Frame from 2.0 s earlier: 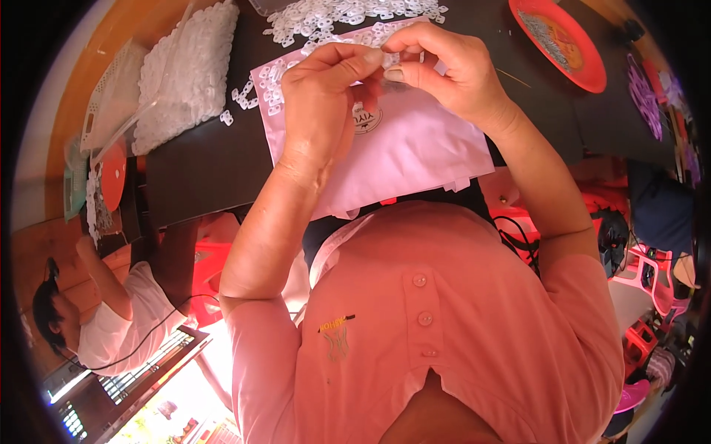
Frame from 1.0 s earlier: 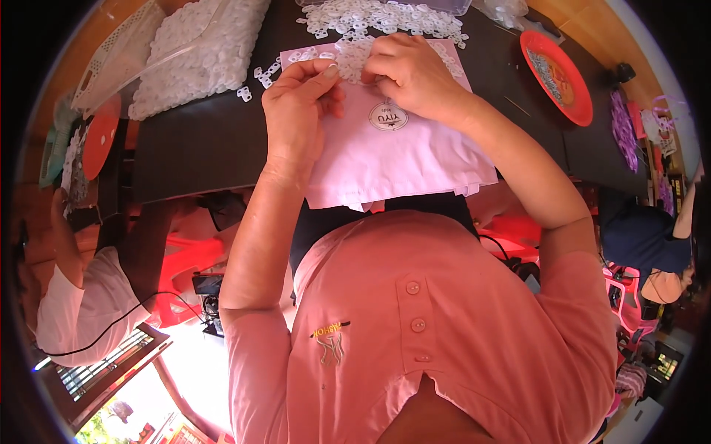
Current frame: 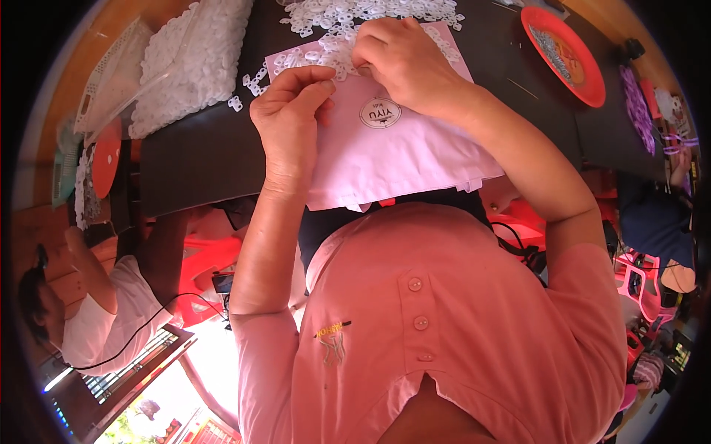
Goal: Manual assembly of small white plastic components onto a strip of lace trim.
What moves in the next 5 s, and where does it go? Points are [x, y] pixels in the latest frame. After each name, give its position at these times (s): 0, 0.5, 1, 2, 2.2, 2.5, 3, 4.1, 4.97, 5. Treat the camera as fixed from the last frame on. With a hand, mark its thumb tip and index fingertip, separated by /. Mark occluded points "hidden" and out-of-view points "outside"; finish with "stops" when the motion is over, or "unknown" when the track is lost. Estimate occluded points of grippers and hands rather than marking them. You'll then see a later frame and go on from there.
small white plastic piece: hidden [355, 77] [375, 36] [370, 37] [369, 41] [362, 52] [369, 40] [358, 46] [408, 4] [407, 8]
left hand: [327, 81]/[331, 75] [338, 75]/[346, 76] [360, 34]/[370, 36] [363, 48]/[359, 24] [367, 50]/[362, 26] [362, 54]/[354, 26] [358, 48]/[358, 43] [355, 47]/[354, 47] [328, 36]/[336, 38] [325, 37]/[334, 39]
right hand: [372, 70]/[364, 65] [370, 69]/[360, 63] [393, 36]/[389, 25] [389, 37]/[384, 29] [387, 40]/[383, 32] [379, 47]/[375, 42] [385, 38]/[380, 33] [371, 47]/[366, 47] [406, 7]/[404, 6] [408, 10]/[404, 7]

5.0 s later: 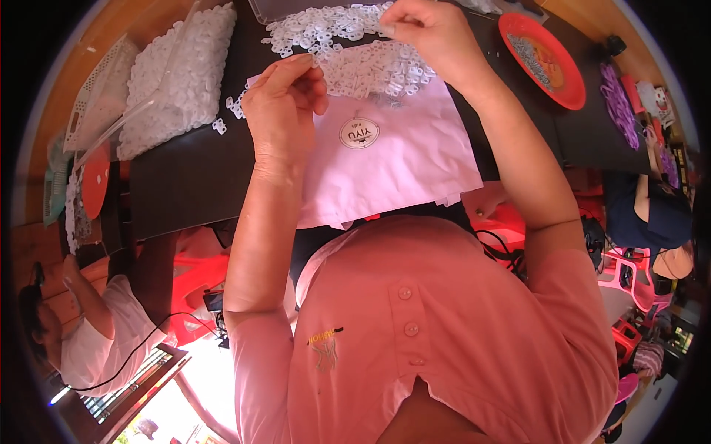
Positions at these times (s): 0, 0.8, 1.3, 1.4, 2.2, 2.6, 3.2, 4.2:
small white plastic piece: hidden hidden hidden hidden [375, 25] [372, 30] [384, 44] [391, 54]
left hand: [303, 59]/[312, 60] [304, 61]/[309, 61] [290, 32]/[298, 28] [294, 26]/[301, 21] [348, 34]/[351, 35] [353, 36]/[353, 39] [391, 55]/[379, 34] [406, 68]/[387, 47]
right hand: [385, 27]/[380, 23] [349, 45]/[343, 43] [318, 86]/[307, 74] [320, 76]/[312, 63] [383, 19]/[370, 18] [379, 27]/[367, 24] [391, 32]/[375, 18] [393, 42]/[397, 61]

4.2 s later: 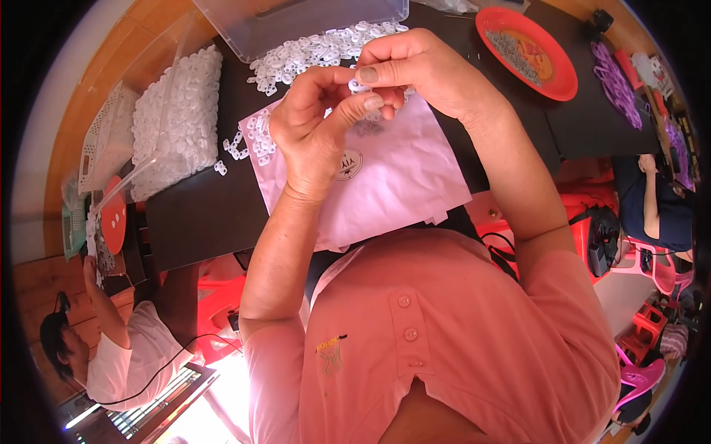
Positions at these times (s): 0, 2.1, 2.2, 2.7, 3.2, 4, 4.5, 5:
small white plastic piece: [358, 84] hidden hidden hidden hidden [342, 124] [338, 126] hidden
left hand: [374, 96]/[353, 78] [180, 366]/[128, 352] [159, 362]/[126, 370] [235, 267]/[248, 279] [330, 143]/[326, 143] [328, 119]/[334, 122] [334, 137]/[329, 134] [356, 145]/[354, 139]
right hand: [357, 73]/[367, 89] [363, 36]/[375, 59] [366, 38]/[379, 60] [365, 48]/[369, 63] [347, 73]/[363, 87] [348, 112]/[338, 107] [348, 117]/[341, 115] [378, 108]/[376, 103]

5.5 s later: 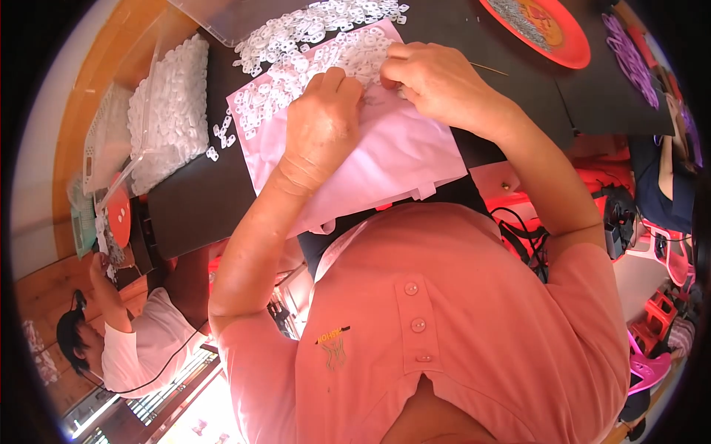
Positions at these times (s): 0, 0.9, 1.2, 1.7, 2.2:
left hand: [357, 104]/[361, 97] [372, 89]/[368, 88] [335, 71]/[341, 79] [308, 85]/[319, 92] [313, 87]/[325, 92]
right hand: [407, 86]/[398, 85] [403, 77]/[393, 74] [356, 66]/[349, 61] [324, 78]/[320, 78] [330, 86]/[314, 80]

